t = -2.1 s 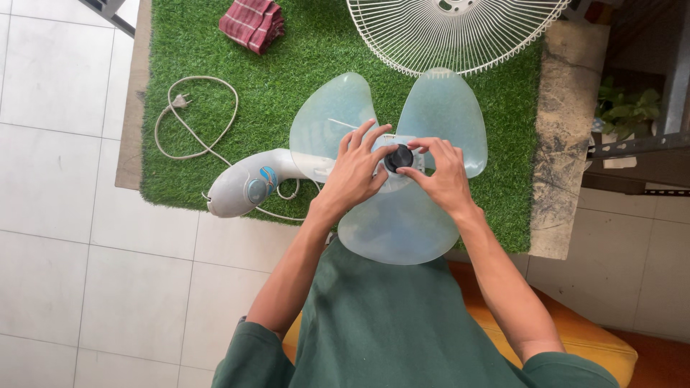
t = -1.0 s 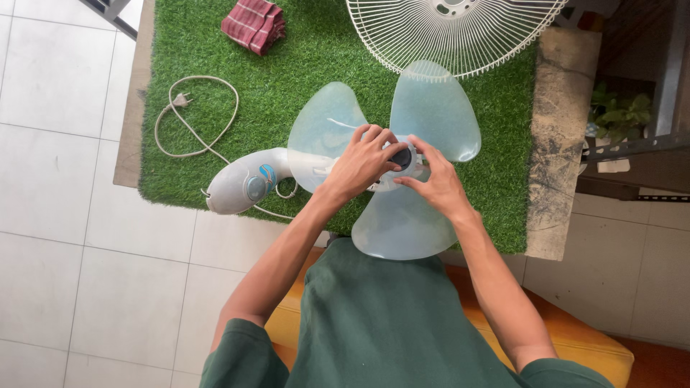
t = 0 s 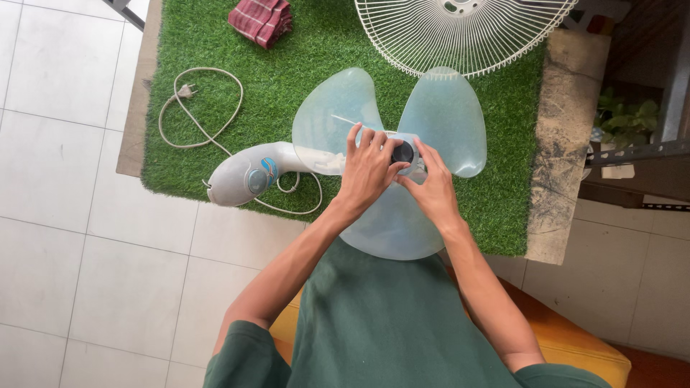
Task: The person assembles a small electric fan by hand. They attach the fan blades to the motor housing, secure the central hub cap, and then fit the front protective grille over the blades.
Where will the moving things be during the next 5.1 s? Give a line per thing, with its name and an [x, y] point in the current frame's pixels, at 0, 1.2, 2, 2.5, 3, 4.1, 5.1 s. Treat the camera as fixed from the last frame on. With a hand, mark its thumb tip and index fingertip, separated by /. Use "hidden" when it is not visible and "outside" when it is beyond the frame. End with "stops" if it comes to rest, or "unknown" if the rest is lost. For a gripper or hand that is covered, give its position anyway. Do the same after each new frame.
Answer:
white fan body with motor housing: [305, 158] [305, 158] [305, 158] [305, 158] [305, 158] [309, 163] [370, 160]
translucent three-blade propeller: [397, 160] [397, 161] [397, 161] [398, 159] [395, 159] [398, 163] [463, 158]
black hub cap: [401, 153] [403, 157] [403, 155] [404, 153] [396, 154] [402, 159] [462, 162]
left hand: [406, 163]/[395, 142] [398, 170]/[400, 139] [403, 167]/[398, 141] [404, 165]/[400, 138] [391, 164]/[391, 136] [343, 178]/[343, 163] [410, 174]/[417, 145]
right hand: [395, 179]/[416, 137] [398, 180]/[411, 137] [393, 181]/[414, 141] [395, 178]/[415, 140] [438, 179]/[423, 176] [419, 174]/[412, 169] [516, 149]/[512, 138]

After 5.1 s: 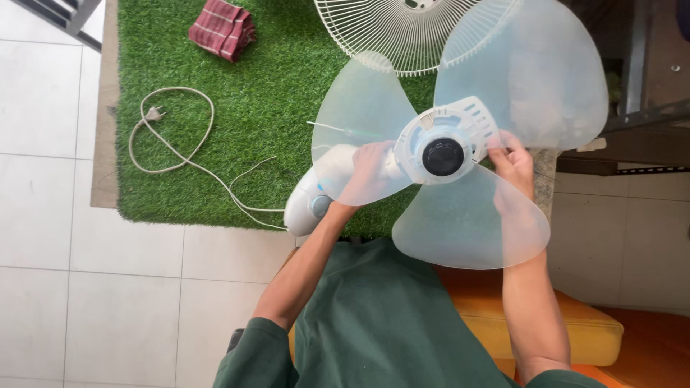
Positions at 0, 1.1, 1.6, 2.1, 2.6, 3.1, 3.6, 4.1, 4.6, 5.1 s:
white fan body with motor housing: [350, 165] [383, 151] [398, 154] [404, 150] [405, 150] [403, 149] [388, 148] [375, 152] [367, 135] [373, 143]
translucent three-blade propeller: [442, 153] [430, 137] [465, 135] [497, 136] [502, 132] [498, 136] [456, 142] [399, 124] [406, 102] [423, 95]
black hub cap: [442, 156] [421, 138] [463, 140] [498, 141] [504, 136] [499, 140] [454, 148] [393, 127] [401, 103] [419, 95]
white power cord with plug: [188, 160] [188, 160] [188, 160] [188, 160] [191, 149] [192, 176] [188, 186] [174, 177] stops
left hand: [393, 173]/[396, 143] [371, 184]/[363, 162] [334, 207]/[339, 188] [354, 224]/[349, 190] [342, 209]/[344, 195] [295, 150]/[292, 151] [284, 143]/[281, 141] [355, 193]/[343, 174] [346, 219]/[341, 210] [334, 210]/[332, 208]
right hand: [492, 139]/[487, 129] [492, 116]/[495, 103] [525, 115]/[524, 104] [549, 116]/[542, 108] [552, 115]/[545, 106] [550, 117]/[543, 107] [515, 117]/[517, 104] [448, 84]/[448, 74] [461, 59]/[458, 50] [483, 62]/[478, 57]

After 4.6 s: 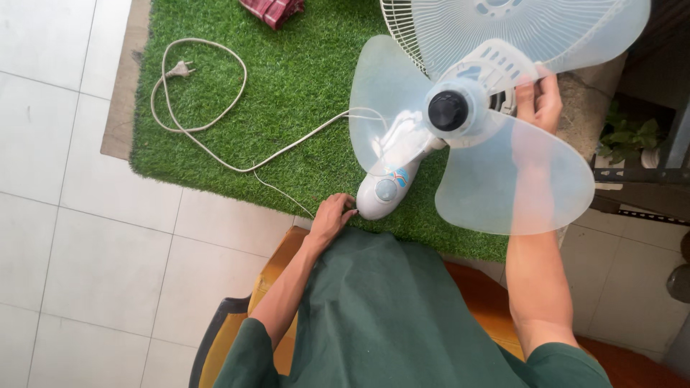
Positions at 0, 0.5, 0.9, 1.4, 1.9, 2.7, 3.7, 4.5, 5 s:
white fan body with motor housing: [412, 138] [416, 147] [419, 149] [419, 151] [380, 150] [349, 142] [348, 142] [350, 142] [349, 148]
translucent three-blade propeller: [455, 110] [473, 107] [471, 125] [500, 135] [490, 160] [455, 161] stops
black hub cap: [447, 110] [468, 106] [466, 124] [499, 136] [495, 159] [461, 157] stops
white wire fan grille: [498, 5] [498, 5] [498, 5] [498, 5] [498, 5] [498, 5] [498, 5] outside [644, 27]
left hand: [354, 213]/[352, 202] [344, 201]/[342, 198] [390, 216]/[367, 169] [366, 188]/[348, 176] [310, 161]/[295, 151] [283, 138]/[265, 130] [264, 140]/[255, 135] [257, 138]/[253, 134] [264, 145]/[248, 137]
right hand: [525, 79]/[522, 68] [547, 87]/[541, 81] [548, 104]/[540, 95] [571, 128]/[565, 117] [510, 179]/[510, 166] [467, 184]/[458, 173] [551, 35]/[594, 30] [580, 20]/outside [646, 132]/outside

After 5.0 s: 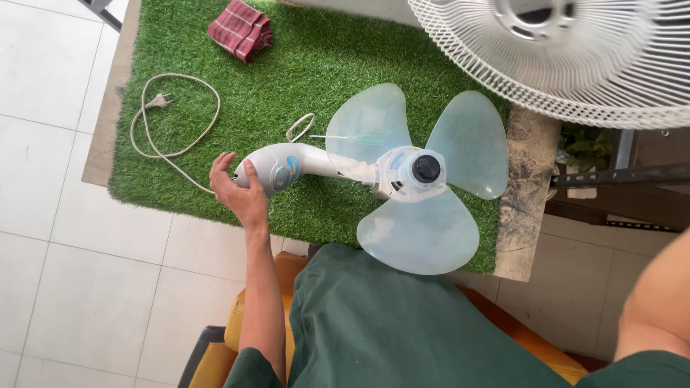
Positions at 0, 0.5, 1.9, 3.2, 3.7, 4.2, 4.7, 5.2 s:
white wire fan grille: [544, 24] hidden [416, 158] [415, 163] [415, 163] [419, 163] [423, 167] [430, 147]
left hand: [248, 163]/[233, 157] [264, 178]/[305, 139] [310, 145]/[305, 138] [315, 142]/[305, 128] [312, 114]/[326, 119] [310, 117]/[316, 133] [310, 118]/[317, 132] [301, 105]/[317, 113]

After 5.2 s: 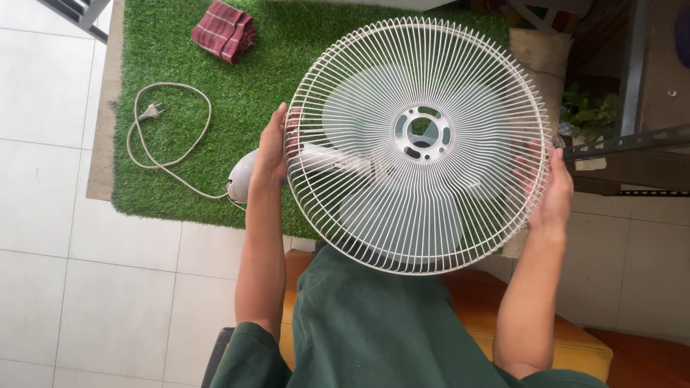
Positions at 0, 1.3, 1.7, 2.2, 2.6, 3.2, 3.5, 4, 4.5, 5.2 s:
black hub cap: [416, 152] [416, 152] [416, 152] [416, 152] [416, 152] [423, 156] [426, 158] [425, 165] [422, 163] [425, 158]
white wire fan grille: [420, 138] [425, 37] [415, 20] [421, 17] [413, 29] [456, 5] [469, 14] [478, 28] [470, 49] [476, 80]
left hand: [284, 108]/[301, 114] [290, 58]/[291, 47] [285, 31]/[289, 32] [292, 17]/[298, 23] [294, 23]/[279, 7] [438, 177]/[438, 141] [424, 188]/[423, 147] [409, 185]/[434, 161] [416, 186]/[427, 169] [421, 175]/[433, 148]
right hand: [561, 151]/[539, 139] [574, 58]/[537, 51] [561, 42]/[521, 47] [553, 37]/[521, 50] [516, 54]/[528, 42] [544, 63]/[541, 52] [546, 81]/[544, 68] [543, 101]/[541, 87] [519, 125]/[521, 112] [497, 157]/[499, 145]

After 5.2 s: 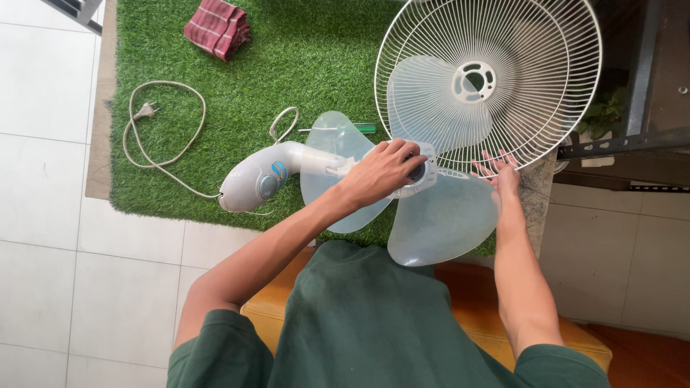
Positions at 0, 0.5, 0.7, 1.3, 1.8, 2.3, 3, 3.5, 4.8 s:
white wire fan grille: [477, 82] [474, 91] [475, 93] [473, 98] [473, 98] [473, 98] [475, 90] [517, 74] [522, 99]
left hand: [412, 185]/[425, 158] [410, 183]/[420, 158] [406, 181]/[419, 158] [399, 170]/[423, 161] [400, 176]/[418, 169] [396, 174]/[411, 179] [408, 183]/[419, 175] [452, 160]/[455, 136] [508, 107]/[496, 52]
right hand: [499, 162]/[502, 149] [493, 163]/[490, 156] [506, 164]/[491, 165] [497, 188]/[493, 182] [472, 201]/[470, 190] [501, 204]/[478, 190] [489, 169]/[497, 154] [521, 173]/[536, 161] [533, 195]/[569, 164]

